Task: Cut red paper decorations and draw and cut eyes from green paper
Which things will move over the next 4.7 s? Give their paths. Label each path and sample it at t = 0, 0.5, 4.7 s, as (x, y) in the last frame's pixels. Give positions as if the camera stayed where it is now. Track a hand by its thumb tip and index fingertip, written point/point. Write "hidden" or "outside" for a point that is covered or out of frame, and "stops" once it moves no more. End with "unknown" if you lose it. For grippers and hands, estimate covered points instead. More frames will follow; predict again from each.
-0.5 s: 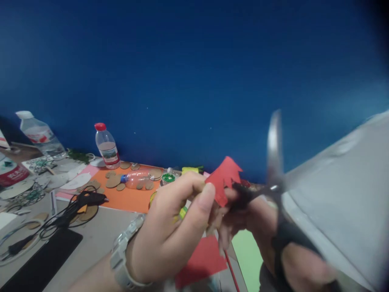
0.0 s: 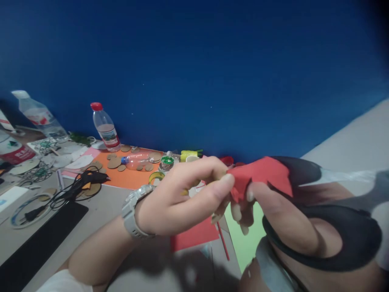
black-handled scissors: (281, 152) (293, 150) hidden
jagged red paper cutout: (258, 178) (230, 174) (235, 132)

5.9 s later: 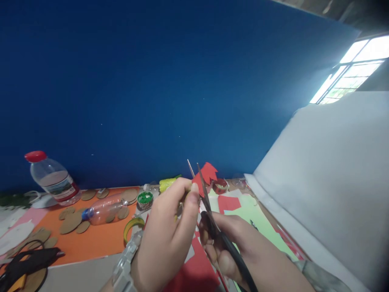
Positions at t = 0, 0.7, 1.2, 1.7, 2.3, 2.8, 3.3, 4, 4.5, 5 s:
black-handled scissors: (209, 213) (209, 214) (207, 211) (206, 210) (216, 222) (220, 222) (312, 196) (281, 205) (288, 212) (291, 212)
jagged red paper cutout: (205, 177) (204, 178) (204, 177) (205, 178) (214, 187) (217, 190) (243, 210) (220, 203) (213, 195) (213, 193)
left hand: (193, 190)/(197, 209) (192, 189)/(196, 209) (193, 186)/(195, 205) (192, 185)/(194, 204) (196, 195)/(200, 216) (198, 197)/(203, 214) (226, 217)/(227, 235) (215, 197)/(208, 212) (212, 192)/(206, 205) (215, 202)/(214, 220)
right hand: (201, 251)/(205, 250) (202, 246)/(207, 248) (199, 242)/(208, 247) (203, 235)/(204, 242) (218, 271)/(216, 261) (223, 268)/(213, 256) (250, 202)/(241, 204) (233, 213)/(233, 212) (236, 209)/(237, 219) (234, 210)/(234, 221)

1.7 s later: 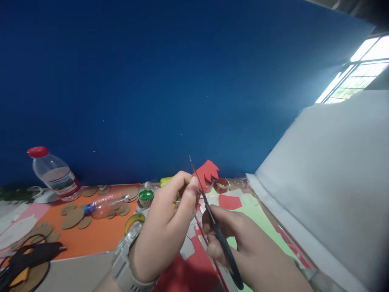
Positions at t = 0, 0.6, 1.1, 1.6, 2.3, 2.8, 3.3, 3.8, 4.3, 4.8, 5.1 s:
black-handled scissors: (207, 207) (217, 219) (220, 220) (317, 193) (284, 203) (292, 209) (294, 209) (290, 215) (284, 189) (321, 202) (322, 206)
jagged red paper cutout: (206, 174) (215, 183) (218, 186) (244, 207) (221, 199) (214, 192) (214, 190) (219, 193) (233, 220) (244, 210) (243, 208)
left hand: (193, 182)/(194, 201) (197, 191)/(200, 212) (199, 193)/(204, 210) (227, 214)/(228, 232) (216, 194)/(208, 208) (213, 189)/(206, 202) (216, 199)/(215, 217) (213, 198)/(209, 221) (222, 205)/(213, 234) (222, 206)/(220, 229) (227, 211)/(227, 217)
right hand: (203, 232)/(204, 239) (218, 268)/(216, 257) (223, 265)/(213, 253) (251, 199)/(243, 201) (234, 210)/(234, 209) (237, 206)/(238, 215) (235, 206)/(235, 217) (233, 210)/(236, 220) (236, 201)/(237, 207) (247, 198)/(248, 203) (243, 198)/(246, 205)

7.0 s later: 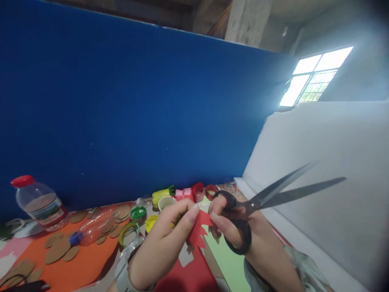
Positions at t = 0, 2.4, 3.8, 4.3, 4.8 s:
black-handled scissors: (250, 206) hidden hidden (198, 252) (198, 255)
jagged red paper cutout: (200, 225) (169, 220) (171, 225) (169, 228) (169, 229)
left hand: (195, 209)/(199, 232) (161, 210)/(163, 225) (166, 214)/(161, 235) (163, 217)/(160, 237) (163, 220)/(161, 242)

